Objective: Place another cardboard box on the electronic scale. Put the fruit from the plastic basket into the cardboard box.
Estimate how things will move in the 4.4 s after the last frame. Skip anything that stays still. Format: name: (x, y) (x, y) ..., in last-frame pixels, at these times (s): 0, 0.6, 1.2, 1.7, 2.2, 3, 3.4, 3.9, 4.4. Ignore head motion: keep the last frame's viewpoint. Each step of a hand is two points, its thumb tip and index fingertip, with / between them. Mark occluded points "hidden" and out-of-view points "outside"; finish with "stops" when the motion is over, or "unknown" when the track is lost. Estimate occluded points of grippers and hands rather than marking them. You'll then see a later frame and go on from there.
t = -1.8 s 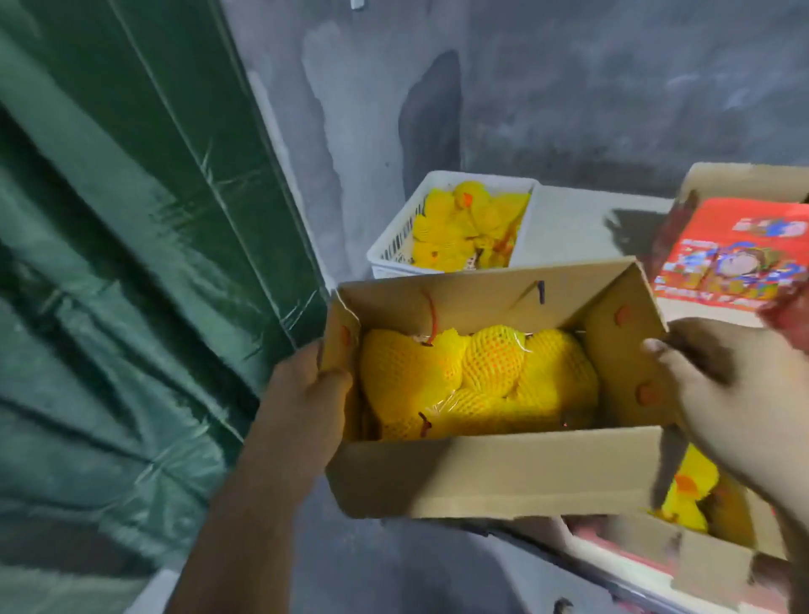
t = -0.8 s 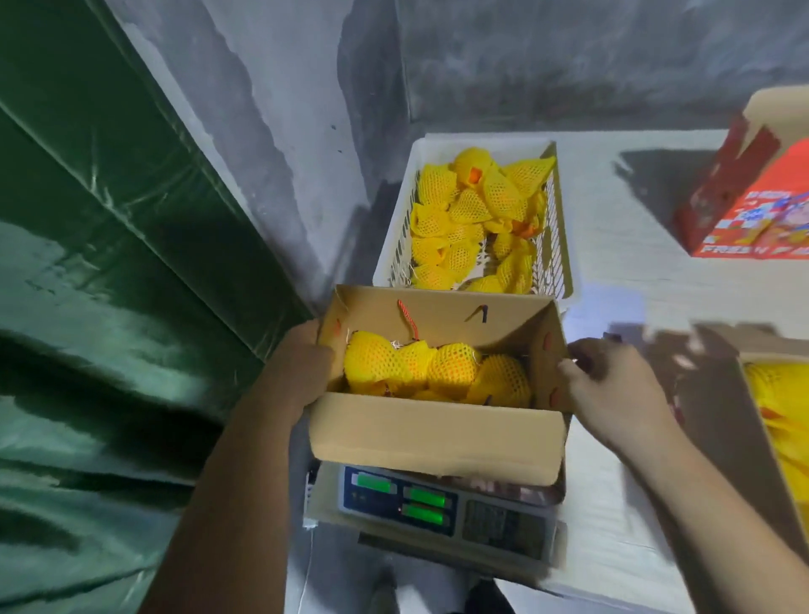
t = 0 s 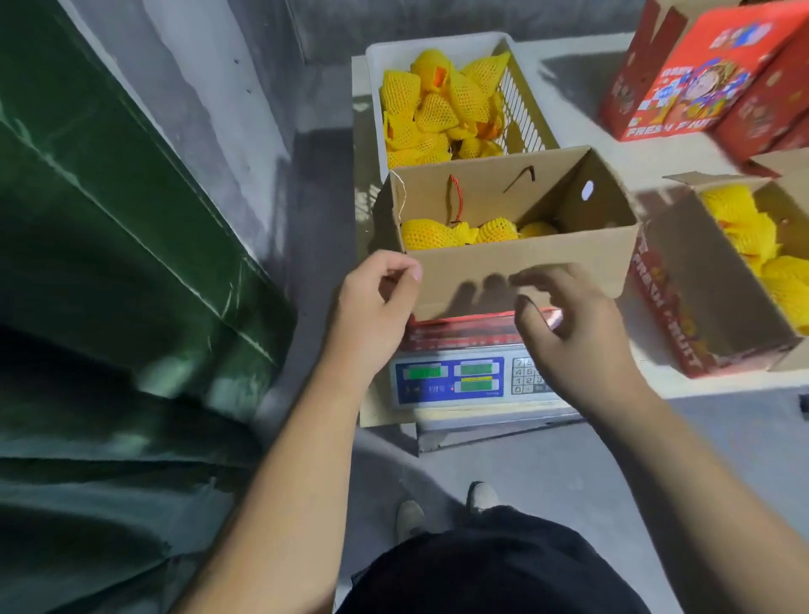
fruit in yellow foam net: hidden hidden hidden hidden hidden hidden (447, 148) (453, 153) (498, 53)
fruit in yellow foam net: hidden hidden hidden hidden hidden hidden hidden (486, 202) (511, 95)
left hand: (409, 272)/(417, 267) (368, 319)/(377, 304) (370, 296)/(381, 283) (435, 174)/(449, 165) (467, 155)/(466, 174) (480, 169)/(456, 156) (464, 155)/(436, 138) (474, 160)/(437, 142) (519, 65)/(493, 26)
right hand: (528, 301)/(516, 283) (494, 327)/(479, 307) (473, 310)/(463, 292) (531, 182)/(514, 169) (476, 168)/(459, 154) (457, 184)/(461, 175) (442, 128)/(434, 151) (495, 197)/(491, 176) (501, 93)/(501, 66)

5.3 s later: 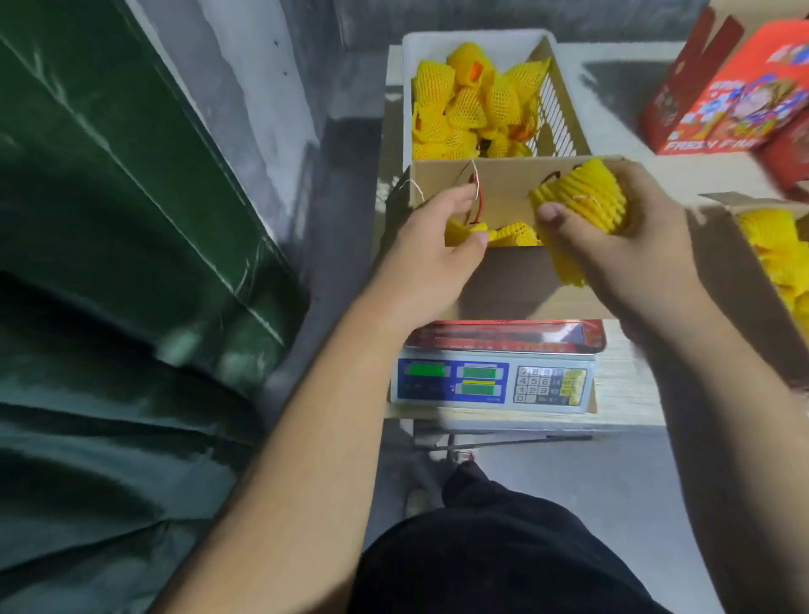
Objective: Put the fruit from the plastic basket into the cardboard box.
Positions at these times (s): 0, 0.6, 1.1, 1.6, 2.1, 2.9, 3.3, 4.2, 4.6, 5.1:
fruit in yellow foam net: (463, 233) (446, 229) stops
fruit in yellow foam net: (582, 209) (509, 253) (517, 268) (534, 224) (508, 219) stops
left hand: (479, 235)/(475, 187) (455, 267)/(457, 206) (468, 279)/(463, 210) (427, 265)/(434, 229) (423, 249)/(433, 221) (455, 209)/(471, 186) (508, 121)/(522, 100) (483, 113)/(478, 102) (485, 85)/(482, 78) (479, 67)/(460, 50)
right hand: (548, 201)/(573, 176) (497, 240)/(487, 225) (497, 248)/(483, 246) (490, 237)/(532, 179) (490, 264)/(487, 238) (484, 215)/(472, 195) (526, 132)/(515, 101) (498, 114)/(511, 62) (486, 117)/(498, 120) (483, 91)/(489, 77)

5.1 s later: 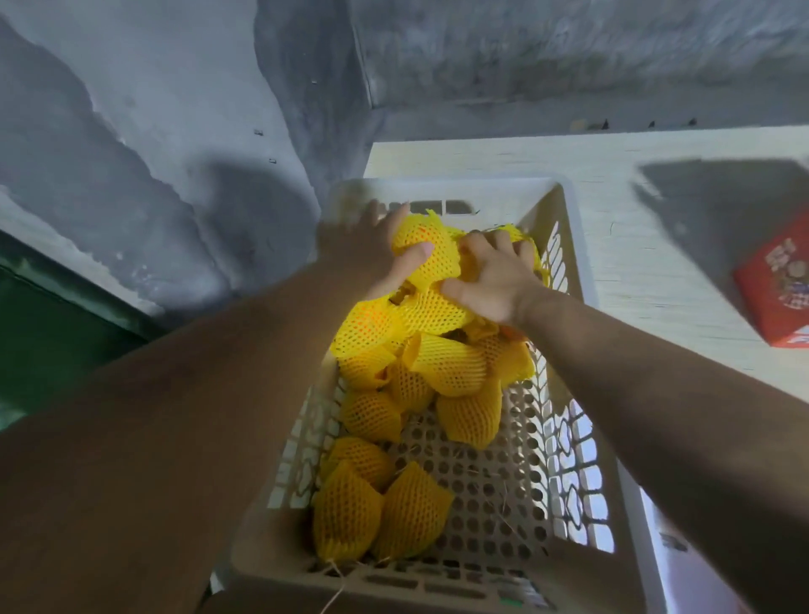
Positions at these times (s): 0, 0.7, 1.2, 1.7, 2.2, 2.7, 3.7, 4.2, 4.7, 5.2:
fruit in yellow foam net: hidden hidden hidden (432, 441) (334, 425) outside hidden hidden hidden outside
fruit in yellow foam net: hidden hidden hidden (470, 404) (412, 396) outside outside hidden hidden outside
left hand: (428, 249)/(406, 210) (480, 482)/(472, 392) (429, 496)/(421, 383) (449, 467)/(429, 374) outside/(304, 483) unknown
right hand: (438, 283)/(459, 243) (495, 460)/(445, 375) (472, 436)/(474, 339) (499, 473)/(474, 414) outside/(318, 468) unknown

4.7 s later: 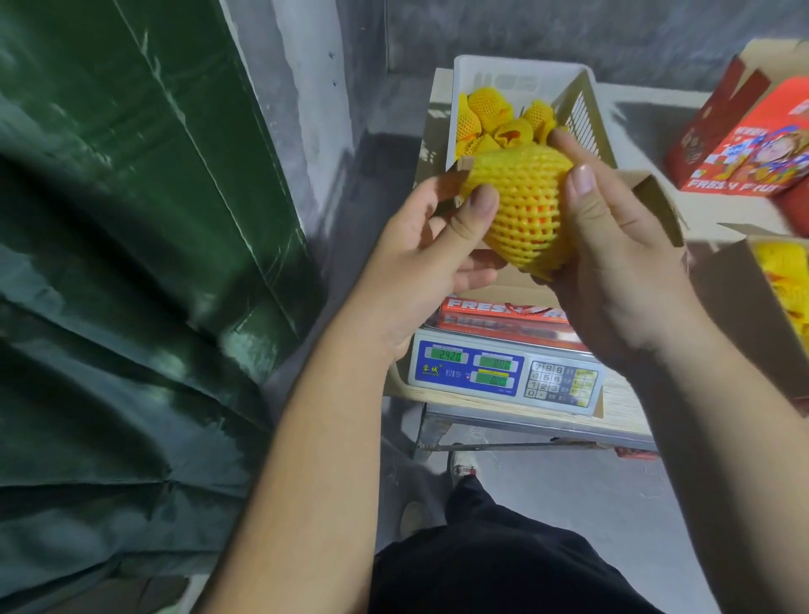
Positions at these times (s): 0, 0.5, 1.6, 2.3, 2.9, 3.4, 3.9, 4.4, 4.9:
fruit in yellow foam net: (523, 206) (492, 252) hidden hidden (550, 255) stops
fruit in yellow foam net: hidden hidden hidden hidden hidden hidden (526, 214) (537, 136) (537, 141)
left hand: (488, 192)/(477, 183) (500, 217)/(490, 205) (466, 229)/(494, 209) (506, 212)/(521, 198) (552, 119)/(565, 106) (539, 140)/(539, 142) (545, 161)/(544, 164) (550, 144)/(535, 117) (551, 143)/(531, 119)
right hand: (567, 179)/(546, 148) (516, 223)/(511, 209) (529, 229)/(523, 201) (552, 207)/(531, 189) (568, 118)/(557, 101) (540, 206)/(523, 191) (541, 228)/(530, 195) (541, 124)/(524, 145) (550, 226)/(537, 223)

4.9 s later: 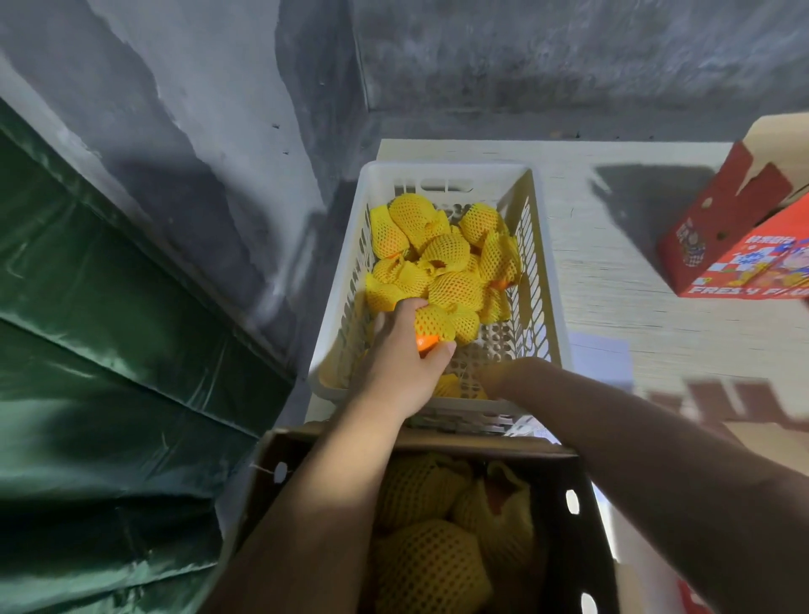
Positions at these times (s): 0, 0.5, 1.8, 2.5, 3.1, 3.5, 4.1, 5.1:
fruit in yellow foam net: (434, 327) (381, 322) (334, 536) stops
fruit in yellow foam net: (493, 382) (464, 335) outside outside outside outside (535, 599) (535, 599)
left hand: (449, 334)/(425, 293) (398, 366)/(343, 299) outside outside outside outside outside outside
right hand: (491, 387)/(480, 371) (449, 348)/(465, 297) outside outside outside outside outside outside

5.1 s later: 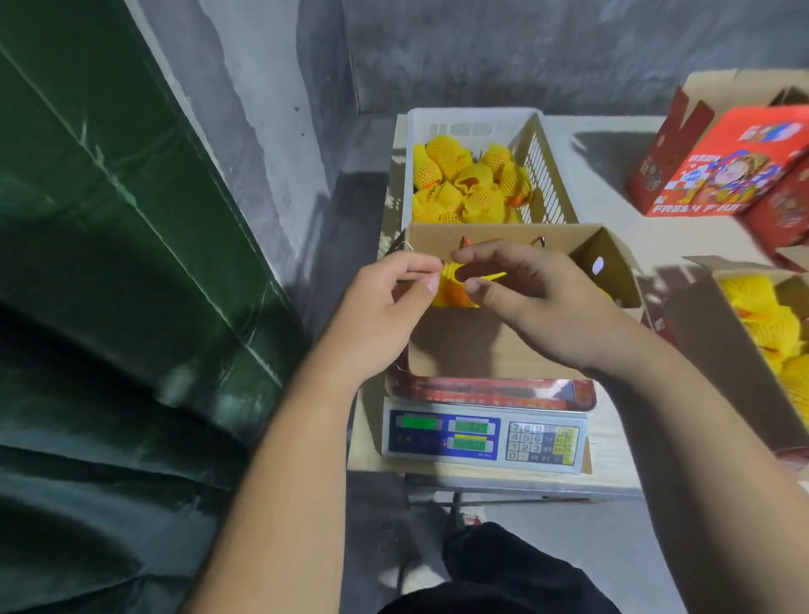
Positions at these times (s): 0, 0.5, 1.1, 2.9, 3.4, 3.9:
fruit in yellow foam net: hidden (496, 204) (477, 210) (480, 233) (483, 228) (485, 222)
fruit in yellow foam net: hidden hidden (445, 242) (450, 247) (454, 227) (458, 202)
left hand: (435, 278)/(447, 263) (474, 174)/(480, 172) (445, 253)/(440, 225) (453, 253)/(451, 230) unknown
right hand: (469, 283)/(452, 262) (498, 204)/(501, 176) (484, 226)/(476, 198) (478, 232)/(483, 209) unknown

